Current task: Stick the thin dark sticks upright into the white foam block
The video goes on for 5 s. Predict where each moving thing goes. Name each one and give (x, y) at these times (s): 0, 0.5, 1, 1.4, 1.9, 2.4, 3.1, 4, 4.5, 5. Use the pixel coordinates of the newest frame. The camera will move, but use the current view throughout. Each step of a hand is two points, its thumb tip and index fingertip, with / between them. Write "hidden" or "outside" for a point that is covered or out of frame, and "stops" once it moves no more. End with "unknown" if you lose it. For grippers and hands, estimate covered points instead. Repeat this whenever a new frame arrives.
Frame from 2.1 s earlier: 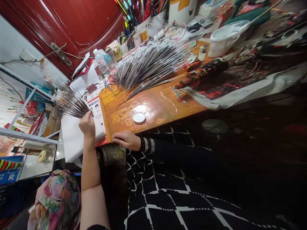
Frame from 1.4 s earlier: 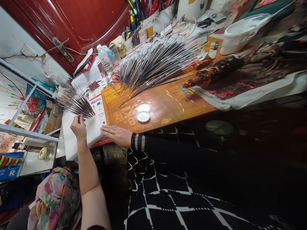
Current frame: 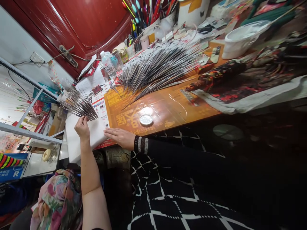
bunch of thin dark sticks: hidden hidden hidden hidden hidden hidden (139, 77) (142, 72) (133, 75) (131, 76)
left hand: (85, 117)/(87, 117) (82, 115)/(83, 116) (82, 115)/(84, 115) (85, 116)/(88, 116) (87, 124)/(88, 122) (104, 132)/(101, 125) (134, 87)/(133, 83) (133, 76)/(132, 76) (127, 81)/(125, 82) (125, 89)/(125, 89)
right hand: (113, 138)/(104, 134) (113, 138)/(104, 133) (113, 138)/(104, 134) (113, 137)/(104, 133) (113, 139)/(103, 134) (124, 124)/(117, 119) (139, 94)/(141, 95) (140, 94)/(140, 89) (141, 92)/(142, 92) (138, 89)/(136, 83)

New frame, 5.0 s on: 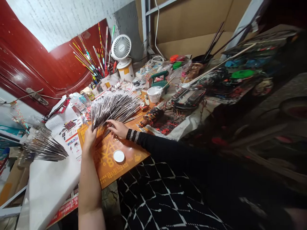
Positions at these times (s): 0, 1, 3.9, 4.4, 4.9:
bunch of thin dark sticks: (100, 117) (99, 115) (105, 121) (107, 117) (102, 126)
left hand: (97, 128)/(97, 127) (112, 128)/(111, 131) (112, 113)/(106, 114) (107, 114)/(109, 114) (104, 122)/(104, 124)
right hand: (108, 128)/(105, 122) (92, 135)/(90, 111) unknown

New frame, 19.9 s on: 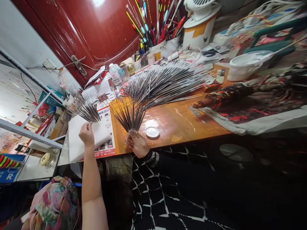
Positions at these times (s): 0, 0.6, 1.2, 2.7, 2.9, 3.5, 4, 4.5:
bunch of thin dark sticks: (130, 115) (128, 119) (129, 119) (128, 119) (129, 118) (129, 118) (128, 119) (128, 122)
thin dark stick: hidden (103, 127) (82, 117) (81, 117) (82, 115) (82, 116) hidden hidden
thin dark stick: hidden hidden hidden hidden hidden hidden (103, 129) (73, 120)
left hand: (92, 123)/(92, 125) (109, 131)/(109, 130) (92, 125)/(92, 124) (89, 123)/(91, 124) (89, 122)/(92, 124) (90, 123)/(93, 123) (113, 136)/(114, 134) (77, 121)/(79, 122)
right hand: (131, 131)/(132, 139) (129, 135)/(129, 142) stops

